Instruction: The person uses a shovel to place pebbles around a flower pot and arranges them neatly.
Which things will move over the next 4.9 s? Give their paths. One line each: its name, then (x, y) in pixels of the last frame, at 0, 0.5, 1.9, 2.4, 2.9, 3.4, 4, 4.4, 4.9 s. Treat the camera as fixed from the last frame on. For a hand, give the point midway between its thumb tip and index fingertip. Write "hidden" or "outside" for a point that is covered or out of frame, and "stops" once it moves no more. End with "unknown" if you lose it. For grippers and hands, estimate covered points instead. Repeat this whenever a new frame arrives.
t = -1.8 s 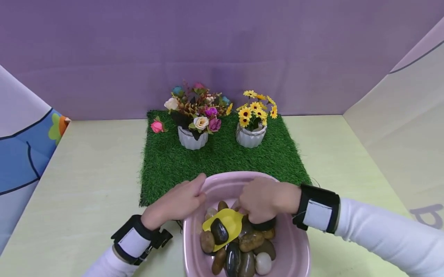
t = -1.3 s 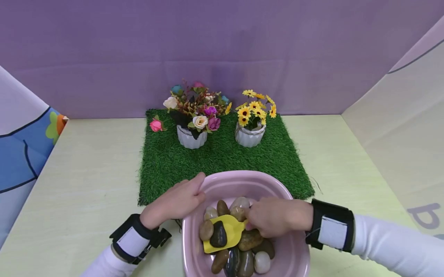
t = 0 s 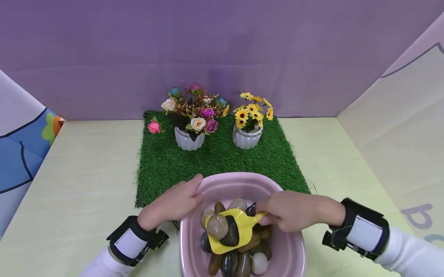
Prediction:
yellow plastic shovel: (243, 225) (264, 197) (294, 141) (298, 141) (294, 146) (291, 149) (285, 149) stops
black angular pebble: (231, 232) (252, 203) (283, 141) (287, 139) (284, 143) (281, 146) (275, 146) stops
round light brown pebble: (217, 226) (239, 196) (275, 131) (280, 129) (279, 135) (277, 139) (270, 139) (266, 141) (266, 141)
right hand: (259, 219) (276, 193) (304, 147) (304, 147) (299, 152) (295, 155) (288, 154) stops

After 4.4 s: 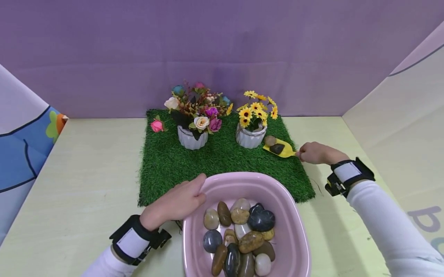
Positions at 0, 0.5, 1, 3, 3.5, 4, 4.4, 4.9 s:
yellow plastic shovel: (287, 151) (287, 151) (286, 149) (300, 156) (301, 151) (307, 141) (309, 127) (293, 141)
right hand: (291, 157) (290, 156) (290, 155) (313, 159) (315, 156) (323, 148) (324, 136) (315, 145)

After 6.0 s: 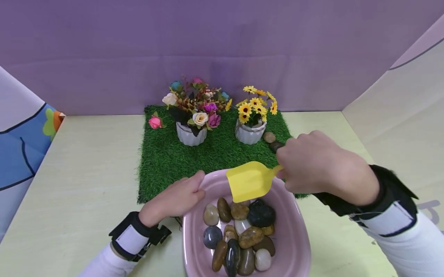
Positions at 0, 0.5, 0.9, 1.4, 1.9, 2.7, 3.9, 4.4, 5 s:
yellow plastic shovel: (255, 180) (244, 191) (240, 196) (233, 200) (234, 202) (238, 202) (232, 208) (232, 212) (234, 225)
oblong dark brown pebble: (224, 209) (224, 209) (224, 209) (224, 209) (225, 209) (222, 212) (218, 212) (218, 215) (218, 226)
cream oval pebble: (212, 215) (212, 215) (212, 215) (212, 215) (212, 215) (211, 218) (207, 225) (206, 228) (205, 234)
right hand: (281, 175) (266, 181) (257, 186) (246, 187) (247, 187) (253, 190) (242, 197) (251, 208) (251, 222)

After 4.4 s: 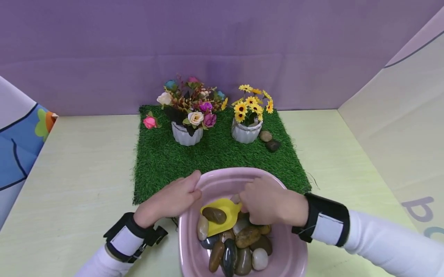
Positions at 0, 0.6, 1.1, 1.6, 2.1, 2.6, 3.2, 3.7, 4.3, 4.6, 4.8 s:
yellow plastic shovel: (228, 212) (230, 224) (231, 230) (230, 227) (238, 216) (247, 188) (253, 170) (269, 151) (284, 136) (286, 134) (289, 135)
oblong dark brown pebble: (214, 215) (214, 226) (214, 232) (212, 229) (221, 220) (233, 188) (248, 176) (265, 157) (281, 140) (284, 139) (286, 139)
cream oval pebble: (203, 228) (202, 235) (203, 240) (199, 238) (208, 229) (219, 194) (229, 176) (247, 156) (264, 136) (268, 134) (270, 135)
right hand: (247, 208) (247, 222) (247, 224) (241, 220) (251, 209) (258, 185) (265, 176) (281, 159) (295, 147) stops

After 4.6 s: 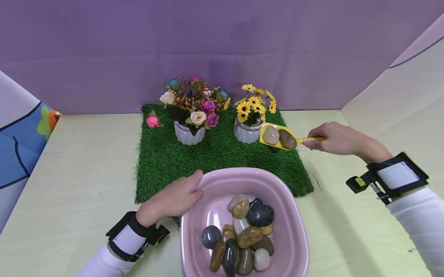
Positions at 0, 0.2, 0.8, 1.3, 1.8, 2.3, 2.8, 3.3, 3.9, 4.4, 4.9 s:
yellow plastic shovel: (289, 135) (292, 136) (291, 148) (286, 155) (282, 157) (277, 161) (276, 156) (277, 156) (280, 160) (281, 150) (286, 145)
oblong dark brown pebble: (287, 139) (289, 140) (286, 148) (280, 154) (275, 154) (271, 155) (275, 152) (276, 152) (274, 156) stops
cream oval pebble: (271, 135) (273, 135) (272, 144) (267, 148) (263, 148) (259, 148) stops
right hand: (301, 146) (301, 147) (297, 157) (293, 162) (288, 165) (287, 166) (291, 163) (293, 165) (298, 167) (301, 161) (304, 154)

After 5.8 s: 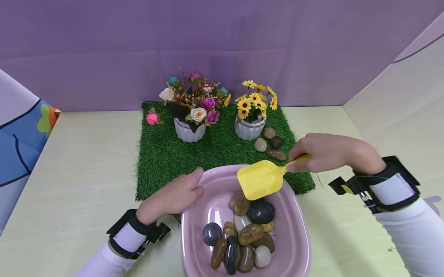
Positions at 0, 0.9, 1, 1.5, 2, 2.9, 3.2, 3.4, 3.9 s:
yellow plastic shovel: (266, 178) (267, 192) (266, 194) (262, 196) (255, 195) (235, 190) (230, 196) (228, 201) (229, 206)
pale pinkish-gray pebble: (237, 199) (237, 199) (237, 199) (237, 199) (233, 200) (222, 208) (213, 212) (213, 214) (213, 219)
small golden tan pebble: (241, 207) (241, 207) (241, 207) (241, 208) (225, 213) (215, 227) (213, 228) (212, 229) (209, 238)
right hand: (285, 170) (282, 183) (280, 182) (274, 183) (267, 181) (245, 167) (241, 175) (238, 181) (239, 188)

